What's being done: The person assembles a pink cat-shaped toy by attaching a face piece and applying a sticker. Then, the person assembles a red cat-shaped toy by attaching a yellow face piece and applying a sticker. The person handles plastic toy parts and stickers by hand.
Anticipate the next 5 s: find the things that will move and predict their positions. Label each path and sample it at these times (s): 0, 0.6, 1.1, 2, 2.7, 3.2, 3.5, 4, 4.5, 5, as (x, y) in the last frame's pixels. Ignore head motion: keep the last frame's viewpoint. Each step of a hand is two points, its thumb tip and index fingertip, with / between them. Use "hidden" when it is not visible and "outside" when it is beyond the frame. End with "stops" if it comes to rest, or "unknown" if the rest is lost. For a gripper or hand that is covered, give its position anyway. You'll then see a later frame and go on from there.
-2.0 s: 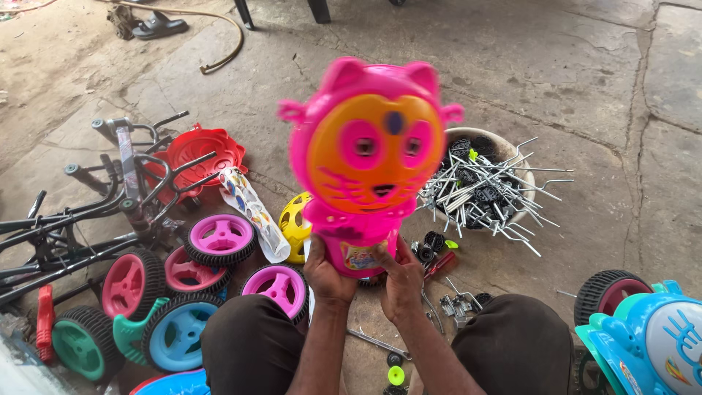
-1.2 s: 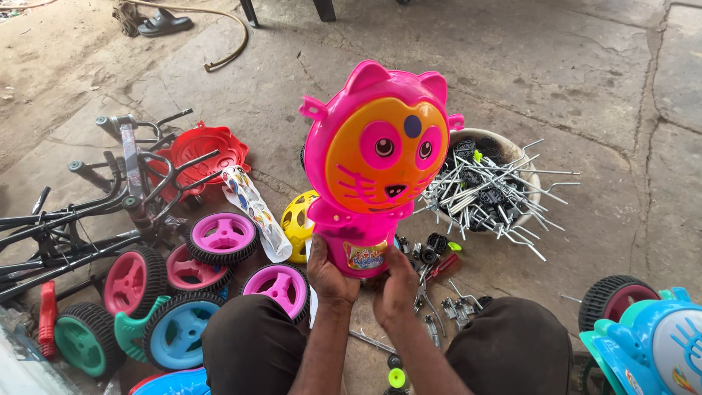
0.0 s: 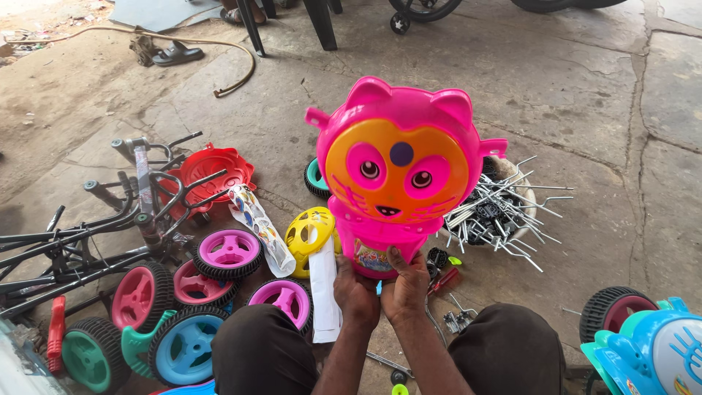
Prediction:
pink cat toy with orange face: (395, 176) (391, 172) (396, 174) (384, 187) (362, 204) (387, 191) (364, 185) (353, 199) (377, 203) (377, 213)
left hand: (338, 258)/(356, 243) (359, 246)/(356, 241) (371, 260)/(350, 237) (369, 252)/(356, 239) (360, 253)/(340, 236) (350, 255)/(341, 236) (362, 258)/(356, 240) (342, 254)/(350, 241) (373, 258)/(368, 246) (358, 258)/(365, 253)
right hand: (392, 249)/(401, 236) (387, 249)/(392, 233) (398, 245)/(400, 231) (392, 252)/(399, 235) (388, 251)/(394, 237) (377, 256)/(395, 235) (383, 250)/(397, 233) (382, 262)/(393, 244) (401, 261)/(408, 253) (402, 263)/(405, 258)

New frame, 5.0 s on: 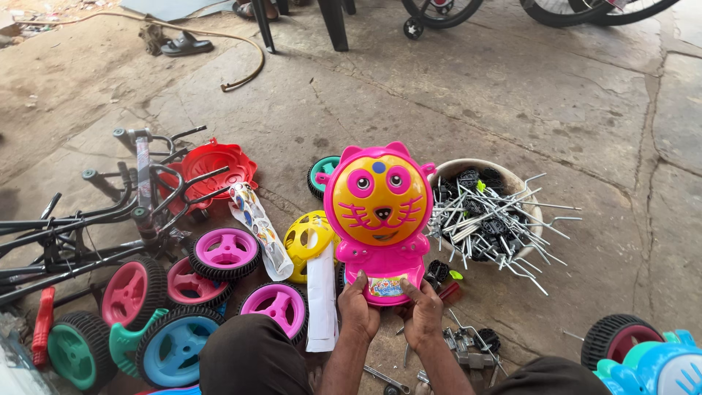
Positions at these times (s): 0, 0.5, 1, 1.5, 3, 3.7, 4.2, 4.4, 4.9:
pink cat toy with orange face: (381, 223) (375, 222) (376, 224) (378, 222) (582, 220) outside stops
left hand: (359, 269)/(366, 263) (355, 265)/(363, 260) (367, 269)/(360, 265) (364, 268)/(362, 260) (459, 282)/(469, 273) (543, 282)/(548, 280) (419, 222)/(417, 216) (326, 201)/(327, 200) (271, 178)/(270, 172)
right hand: (404, 277)/(407, 272) (396, 285)/(402, 274) (399, 284)/(400, 275) (409, 276)/(402, 272) (614, 306)/(606, 291) outside (488, 245)/(477, 241) (361, 226)/(355, 227) (295, 213)/(301, 199)

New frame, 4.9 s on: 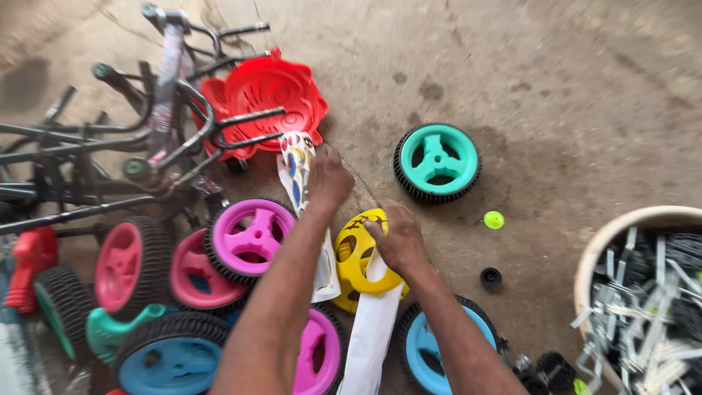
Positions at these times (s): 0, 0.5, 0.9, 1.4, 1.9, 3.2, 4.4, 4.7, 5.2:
red cat toy body: (263, 104) (259, 108) (292, 109) (408, 176) outside (446, 394) outside stops
yellow cat face piece: (367, 252) (367, 252) (367, 252) (367, 252) (367, 252) (367, 252) (496, 349) (508, 363) (462, 356)
white sticker sheet with cut-out holes: (302, 197) (302, 197) (314, 218) (310, 290) (310, 380) stops
long white sticker strip: (371, 335) (371, 335) (371, 335) (371, 335) (371, 335) (371, 335) (408, 387) outside outside
left hand: (342, 157)/(343, 145) (329, 132)/(323, 129) (347, 114)/(349, 107) (293, 128)/(309, 100) outside/(429, 341) outside outside/(435, 389) outside outside/(399, 375)
right hand: (364, 219)/(378, 195) (361, 243)/(369, 221) (360, 241)/(369, 219) (531, 305)/(530, 280) outside outside outside outside outside

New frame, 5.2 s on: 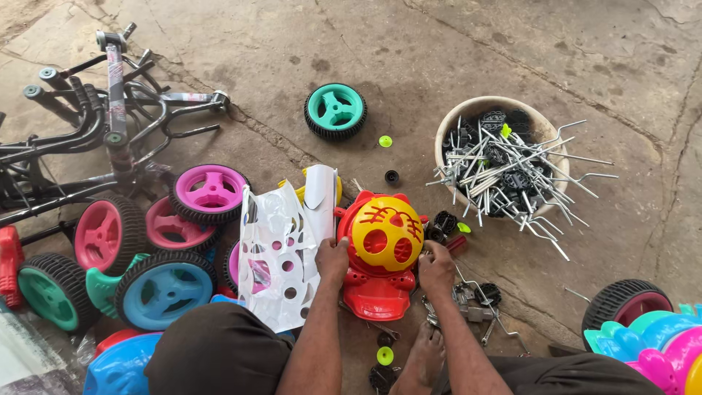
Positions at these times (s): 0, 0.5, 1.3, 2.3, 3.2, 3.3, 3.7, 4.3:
red cat toy body: (378, 269) (377, 260) (383, 257) (400, 243) (404, 252) (407, 256) (421, 269) (424, 265)
yellow cat face piece: (386, 234) (383, 232) (380, 217) (391, 191) (457, 223) (450, 228) (454, 234) (440, 242)
left hand: (349, 222)/(335, 226) (355, 211)/(338, 214) (333, 195)/(357, 199) (317, 199)/(345, 185) (342, 205)/(371, 203) (345, 204)/(375, 204) (379, 222)/(386, 204) (386, 252)/(391, 214)
right hand: (421, 252)/(428, 237) (398, 253)/(421, 230) (412, 227)/(423, 207) (433, 224)/(442, 237) (470, 227)/(486, 199) (463, 231)/(475, 203) (466, 232)/(477, 205) (454, 231)/(459, 209)

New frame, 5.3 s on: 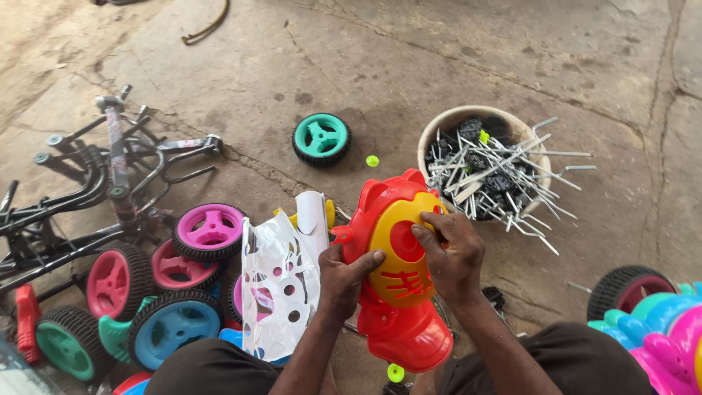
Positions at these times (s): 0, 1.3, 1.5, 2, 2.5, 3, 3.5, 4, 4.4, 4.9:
red cat toy body: (395, 274) (411, 289) (411, 293) (418, 289) (421, 287) (425, 290) (427, 278) (409, 259) (389, 241) (385, 235)
yellow cat face piece: (408, 249) (413, 276) (410, 277) (415, 281) (417, 285) (415, 282) (403, 261) (394, 227) (387, 204) (386, 201)
left hand: (381, 256)/(377, 237) (376, 277)/(346, 235) (375, 286)/(348, 258) (370, 293)/(376, 253) (372, 295)/(376, 252) (370, 288)/(372, 249) (339, 263)/(343, 231) (282, 227)/(304, 208) (340, 250)/(338, 225) (343, 245)/(335, 217)
right hand: (416, 229)/(422, 215) (444, 244)/(449, 202) (436, 249)/(445, 206) (435, 264)/(451, 224) (448, 276)/(447, 244) (442, 235)/(462, 191) (465, 271)/(456, 208) (457, 235)/(449, 195) (439, 226)/(439, 195) (437, 246)/(447, 191)

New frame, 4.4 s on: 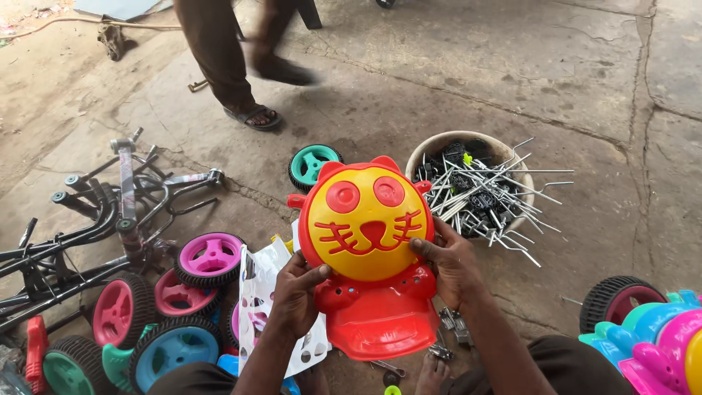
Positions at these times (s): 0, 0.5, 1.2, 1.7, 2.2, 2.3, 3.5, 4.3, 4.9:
red cat toy body: (370, 258) (365, 253) (362, 250) (351, 258) (351, 260) (352, 260) (363, 277) (339, 285) (342, 288)
yellow cat face piece: (366, 224) (364, 220) (364, 218) (354, 227) (355, 232) (356, 232) (366, 243) (338, 251) (346, 254)
left hand: (324, 268)/(323, 246) (324, 263)/(319, 238) (335, 270)/(325, 240) (337, 276)/(332, 243) (315, 254)/(344, 251) (314, 253)/(344, 251) (331, 288)/(353, 253) (312, 275)/(336, 246) (299, 278)/(335, 248)
right hand: (413, 241)/(416, 214) (411, 260)/(424, 210) (399, 252)/(422, 208) (378, 259)/(406, 216) (354, 279)/(365, 235) (354, 279)/(366, 236) (391, 261)/(413, 212) (362, 270)/(344, 252) (363, 283)/(349, 259)

